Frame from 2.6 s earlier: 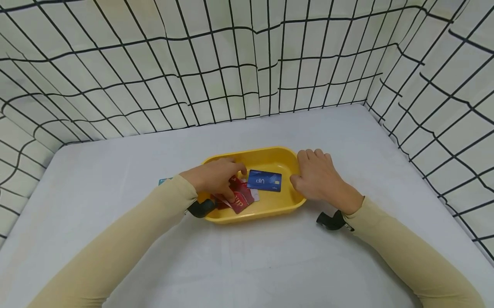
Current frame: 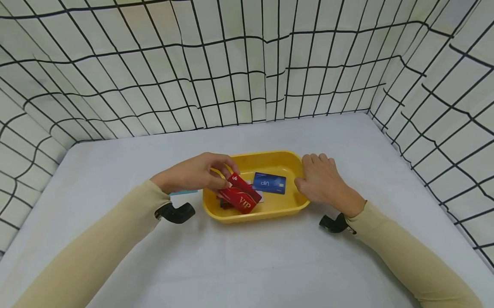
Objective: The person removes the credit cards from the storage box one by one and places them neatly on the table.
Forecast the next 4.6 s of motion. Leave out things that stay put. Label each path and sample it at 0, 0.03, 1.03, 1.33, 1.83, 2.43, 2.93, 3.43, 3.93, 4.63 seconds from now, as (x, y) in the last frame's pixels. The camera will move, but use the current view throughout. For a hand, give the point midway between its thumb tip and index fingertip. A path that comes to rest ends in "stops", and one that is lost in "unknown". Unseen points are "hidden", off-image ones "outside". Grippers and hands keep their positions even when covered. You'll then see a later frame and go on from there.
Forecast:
red VIP card: (239, 193) (239, 193) (227, 181) (223, 178) (207, 173) (190, 173) (181, 172) (175, 170) (170, 171) (161, 178)
left hand: (225, 180) (225, 180) (205, 171) (201, 170) (185, 166) (168, 166) (160, 165) (155, 163) (149, 165) (140, 172)

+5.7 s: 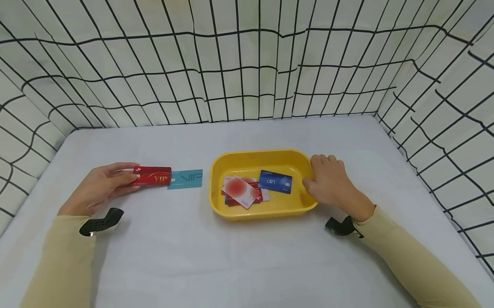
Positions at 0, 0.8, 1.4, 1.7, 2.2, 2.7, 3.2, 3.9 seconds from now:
left hand: (131, 169) (128, 172) (130, 172) (127, 170) (124, 172) (129, 161) (145, 154) (184, 153)

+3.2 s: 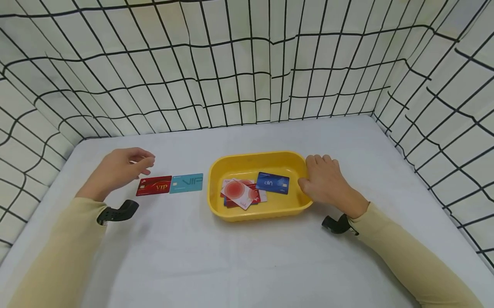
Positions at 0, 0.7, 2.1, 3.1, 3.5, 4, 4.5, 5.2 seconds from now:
white card with red circles: (240, 193) (240, 193) (240, 193) (246, 196) (244, 194) (239, 194) (235, 193) (227, 192)
left hand: (147, 159) (183, 157) (238, 183) (245, 199) (244, 195) (238, 188) (237, 187) (225, 182)

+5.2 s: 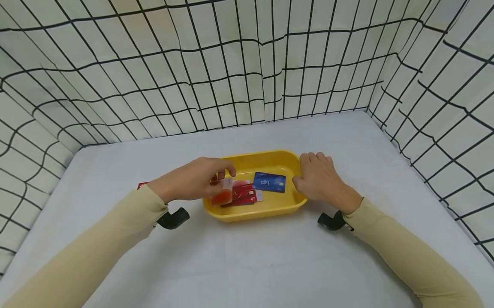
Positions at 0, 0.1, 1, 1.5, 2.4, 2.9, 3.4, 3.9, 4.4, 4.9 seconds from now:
white card with red circles: (222, 192) (221, 193) (217, 194) (216, 192) (218, 191) (220, 183) (216, 173) (202, 166) (192, 162) (178, 160)
left hand: (220, 183) (217, 184) (204, 186) (201, 184) (198, 182) (197, 173) (193, 163) (178, 157) (168, 154) (152, 152)

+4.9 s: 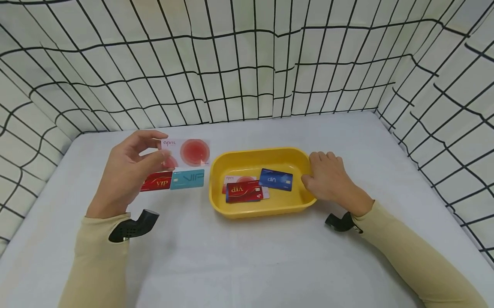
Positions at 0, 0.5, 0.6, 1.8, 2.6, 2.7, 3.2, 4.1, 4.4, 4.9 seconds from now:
white card with red circles: (186, 154) (176, 151) (174, 152) (188, 161) (188, 170) (187, 173) (187, 181) (185, 189) (185, 192) (185, 194)
left hand: (159, 143) (152, 143) (151, 143) (166, 155) (166, 166) (166, 169) (165, 178) (164, 183) stops

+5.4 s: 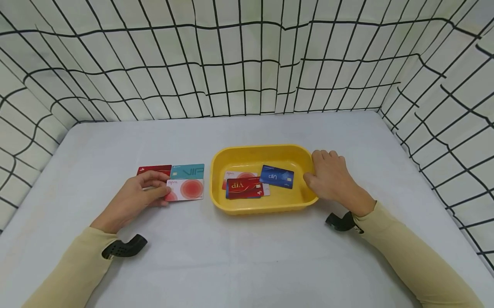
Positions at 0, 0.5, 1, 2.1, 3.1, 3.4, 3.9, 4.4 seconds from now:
left hand: (163, 184) (163, 185) (163, 187) (160, 187) (156, 180) (160, 174) (167, 167) (173, 161)

